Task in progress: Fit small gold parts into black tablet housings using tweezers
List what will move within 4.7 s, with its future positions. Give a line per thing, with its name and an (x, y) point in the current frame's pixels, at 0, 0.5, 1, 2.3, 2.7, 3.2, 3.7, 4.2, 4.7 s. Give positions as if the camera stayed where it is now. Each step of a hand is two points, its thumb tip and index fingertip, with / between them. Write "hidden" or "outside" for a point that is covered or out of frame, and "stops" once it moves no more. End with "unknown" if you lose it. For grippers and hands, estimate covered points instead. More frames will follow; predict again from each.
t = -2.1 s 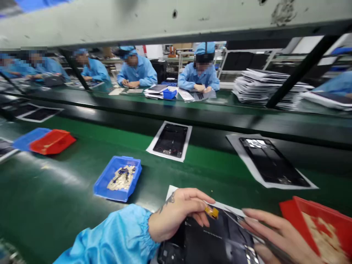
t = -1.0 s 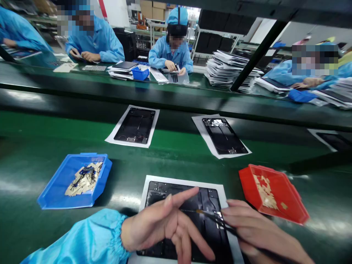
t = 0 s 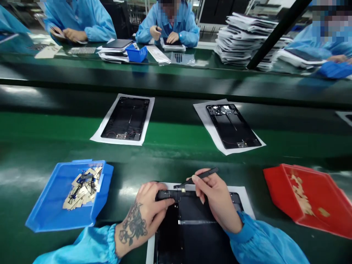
black tweezers: (198, 177) (196, 182) (192, 184) (193, 185) (198, 196) (200, 190) (198, 184) (198, 188) (193, 200)
small gold flex part: (181, 188) (176, 193) (174, 197) stops
left hand: (162, 204)/(176, 201) (168, 211)/(176, 205) (169, 214)/(177, 207) (167, 208)/(171, 194) (169, 206)/(171, 193) (170, 208)/(171, 192) (172, 211)/(171, 193) (173, 213)/(177, 193) (173, 212)/(177, 197)
right hand: (194, 175)/(197, 175) (188, 182)/(191, 183) (185, 184)/(187, 185) (184, 187)/(185, 187) (187, 193)/(187, 193) (190, 189)/(191, 189) (188, 183)/(192, 185) (191, 185)/(191, 187) (182, 199)/(181, 197)

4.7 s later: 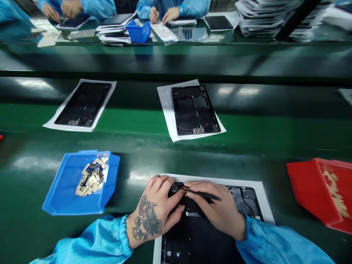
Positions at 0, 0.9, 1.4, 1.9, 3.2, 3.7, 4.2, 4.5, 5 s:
black tweezers: (202, 194) (221, 174) (202, 113) (252, 100) hidden hidden hidden hidden hidden
black tablet housing on white sheet: (210, 224) (210, 224) (207, 222) (213, 214) (139, 107) stops
black tablet housing on white sheet: (195, 110) (195, 110) (179, 109) (222, 109) (351, 229) (210, 211) (204, 207) (203, 201) (202, 204)
left hand: (181, 204)/(185, 189) (183, 206)/(186, 187) (179, 182)/(181, 171) (184, 173)/(184, 174) (270, 229)/(238, 176) (172, 206)/(166, 201) (157, 188)/(154, 189) (155, 191)/(156, 187) (88, 180)/(98, 175)
right hand: (191, 192)/(190, 191) (227, 159)/(217, 169) (199, 117)/(204, 118) (246, 107)/(253, 109) unknown

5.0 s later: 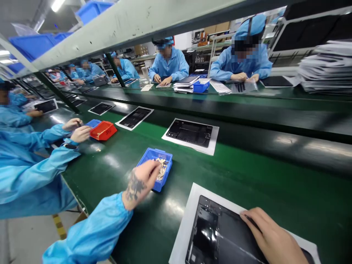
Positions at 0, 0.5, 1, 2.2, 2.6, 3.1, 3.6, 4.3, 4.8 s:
small gold flex part: hidden hidden (170, 158) outside hidden outside outside outside outside
left hand: (160, 168)/(162, 169) (158, 164)/(158, 163) (170, 162)/(170, 155) unknown
right hand: (246, 219)/(242, 218) (249, 220)/(243, 220) (266, 232)/(255, 224) unknown

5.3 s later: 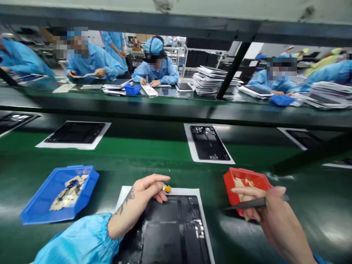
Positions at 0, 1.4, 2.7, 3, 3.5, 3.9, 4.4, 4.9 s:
black tweezers: (254, 203) (160, 212) (160, 181) (160, 185) (159, 187) stops
small gold flex part: (167, 189) (147, 202) (146, 191) (143, 196) stops
left hand: (164, 182)/(168, 178) (137, 191)/(165, 190) (129, 203)/(140, 199) (133, 209)/(141, 206) stops
right hand: (267, 186)/(234, 190) (170, 225)/(159, 215) (155, 178)/(159, 181) (151, 185)/(154, 188) (151, 187)/(152, 189) stops

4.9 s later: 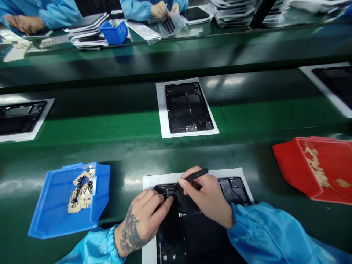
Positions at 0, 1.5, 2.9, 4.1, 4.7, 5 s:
black tweezers: (191, 177) (194, 177) (194, 177) (197, 186) (201, 177) (199, 173)
left hand: (163, 206)/(173, 198) (166, 204)/(174, 195) (167, 201)/(169, 187) (168, 202)/(172, 187) (167, 203)/(174, 190) (167, 203)/(174, 190)
right hand: (181, 177)/(183, 181) (182, 179)/(185, 179) (182, 178)/(184, 181) (186, 186)/(187, 187) (187, 178)/(191, 178) (187, 174)/(193, 173)

